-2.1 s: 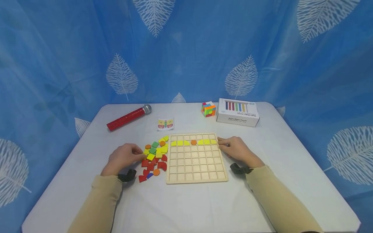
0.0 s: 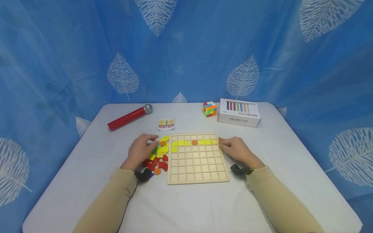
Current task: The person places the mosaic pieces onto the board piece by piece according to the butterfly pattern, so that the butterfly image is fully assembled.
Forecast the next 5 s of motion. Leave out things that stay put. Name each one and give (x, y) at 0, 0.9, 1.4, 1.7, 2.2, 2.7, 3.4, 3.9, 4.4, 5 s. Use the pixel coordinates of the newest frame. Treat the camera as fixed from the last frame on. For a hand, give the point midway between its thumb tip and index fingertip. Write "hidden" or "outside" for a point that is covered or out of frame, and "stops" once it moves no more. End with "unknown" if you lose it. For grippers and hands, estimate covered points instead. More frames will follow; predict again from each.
orange round tile: (163, 143) (163, 143) (175, 144) (180, 147) stops
yellow square tile: (147, 152) (147, 152) (147, 152) (147, 152) (147, 152) hidden hidden (149, 151) (163, 144) (190, 148)
left hand: (158, 141) (165, 144) (176, 144) (181, 147) (183, 150) (167, 141) (148, 153) (147, 151) (165, 144) (190, 146)

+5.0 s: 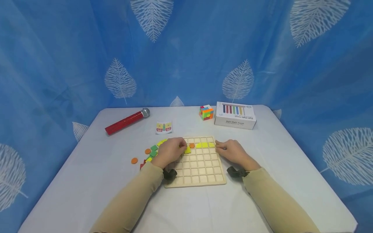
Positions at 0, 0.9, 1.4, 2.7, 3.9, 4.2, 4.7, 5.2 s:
green square tile: hidden hidden hidden (156, 148) (192, 152) stops
left hand: (187, 149) (181, 147) (154, 147) (157, 148) (194, 149) (193, 149) (157, 142) (161, 144)

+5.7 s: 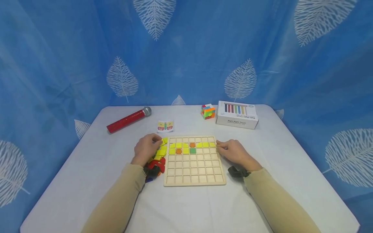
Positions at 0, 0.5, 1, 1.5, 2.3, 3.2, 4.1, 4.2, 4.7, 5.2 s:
yellow square tile: (162, 142) (185, 144) (199, 150) stops
orange round tile: (149, 150) (149, 150) (149, 150) (149, 150) (149, 150) (149, 149) (160, 146) (169, 150) (203, 149) (207, 150)
left hand: (162, 141) (185, 143) (200, 148) (201, 150) (148, 148) (150, 152) (161, 147) (170, 149) (204, 149) (208, 149)

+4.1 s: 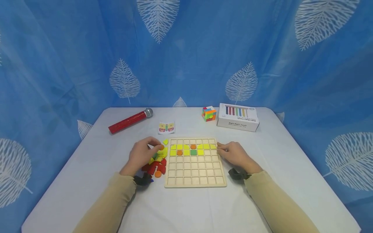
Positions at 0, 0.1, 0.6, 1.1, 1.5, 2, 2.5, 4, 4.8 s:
orange round tile: (161, 148) (170, 151) (204, 151) (208, 152) stops
yellow square tile: (150, 160) (150, 160) (150, 160) (150, 160) (150, 160) (150, 160) (151, 159) (206, 149) (215, 152)
left hand: (162, 148) (171, 150) (205, 150) (209, 151) (195, 141) (135, 151) (151, 162) (203, 148) (213, 152)

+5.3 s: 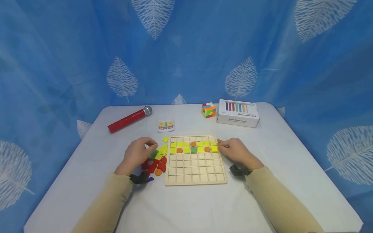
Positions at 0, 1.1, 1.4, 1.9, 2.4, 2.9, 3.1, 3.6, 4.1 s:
yellow quarter-circle tile: (163, 152) (156, 151) (164, 153) (163, 153) (171, 159) (173, 157) stops
blue semicircle tile: (150, 179) (150, 179) (155, 184) (156, 184) (156, 184) (159, 184) stops
left hand: (160, 148) (156, 151) (165, 156) (164, 156) (171, 161) (173, 160) (174, 160) (173, 159) (171, 157)

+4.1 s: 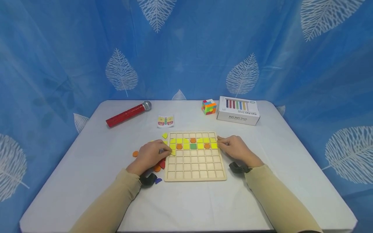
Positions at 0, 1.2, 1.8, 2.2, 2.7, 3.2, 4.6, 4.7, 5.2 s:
yellow square tile: hidden (154, 142) (162, 142) (178, 149) (180, 152) stops
yellow square tile: hidden (155, 146) (155, 146) (155, 146) (155, 146) (155, 146) (185, 150) stops
left hand: (170, 152) (154, 143) (164, 143) (178, 149) (180, 151) (157, 138) (186, 148) (187, 149) (188, 151)

